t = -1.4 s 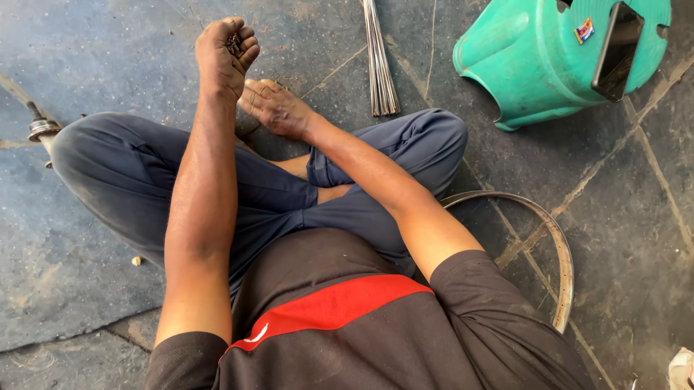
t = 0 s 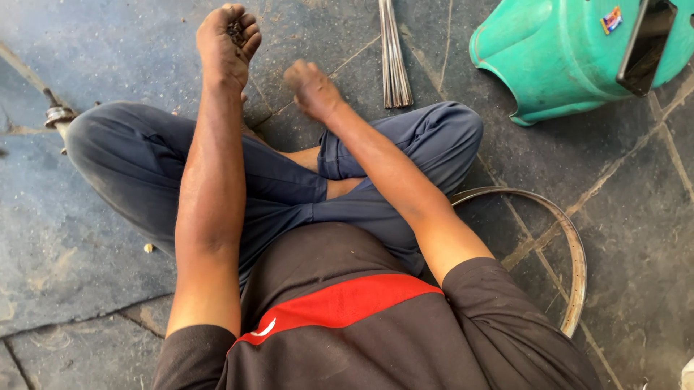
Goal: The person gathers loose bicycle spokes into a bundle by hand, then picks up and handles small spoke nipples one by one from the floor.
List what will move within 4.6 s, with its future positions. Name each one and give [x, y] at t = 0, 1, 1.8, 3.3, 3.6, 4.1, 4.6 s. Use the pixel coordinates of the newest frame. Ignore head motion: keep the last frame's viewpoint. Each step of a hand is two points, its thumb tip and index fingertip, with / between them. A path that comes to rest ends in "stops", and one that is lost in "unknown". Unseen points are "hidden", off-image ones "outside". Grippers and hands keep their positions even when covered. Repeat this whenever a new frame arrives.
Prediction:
handful of small spoke nipples: [235, 34] [264, 59] [281, 74] hidden [275, 66] stops
left hand: [227, 10]/[239, 12] [257, 29]/[272, 44] [282, 43]/[292, 66] [255, 26]/[260, 42] [269, 29]/[285, 52] [257, 23]/[263, 45] [268, 26]/[283, 48]
right hand: [304, 92]/[295, 85] [293, 113]/[293, 91] [305, 62]/[305, 56] [294, 74]/[291, 71] [297, 57]/[299, 51] [308, 94]/[303, 87] [302, 49]/[303, 45]

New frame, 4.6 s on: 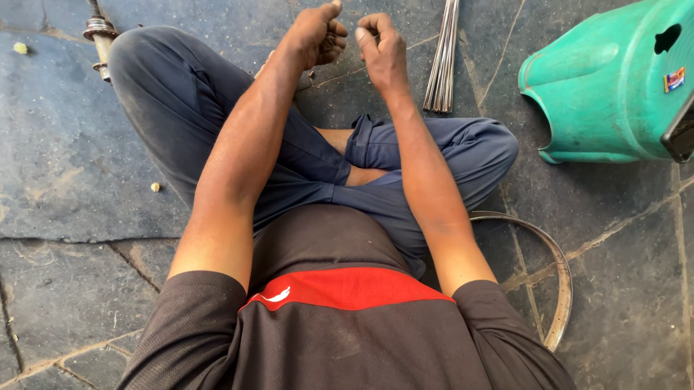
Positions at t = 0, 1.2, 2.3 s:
bundle of metal bicycle spokes: [445, 54] [451, 17] [458, 18]
handful of small spoke nipples: [327, 44] [329, 18] [112, 164]
left hand: [333, 5]/[340, 31] outside/[344, 1] [30, 144]/[40, 114]
right hand: [361, 37]/[363, 33] [426, 40]/[455, 34] outside

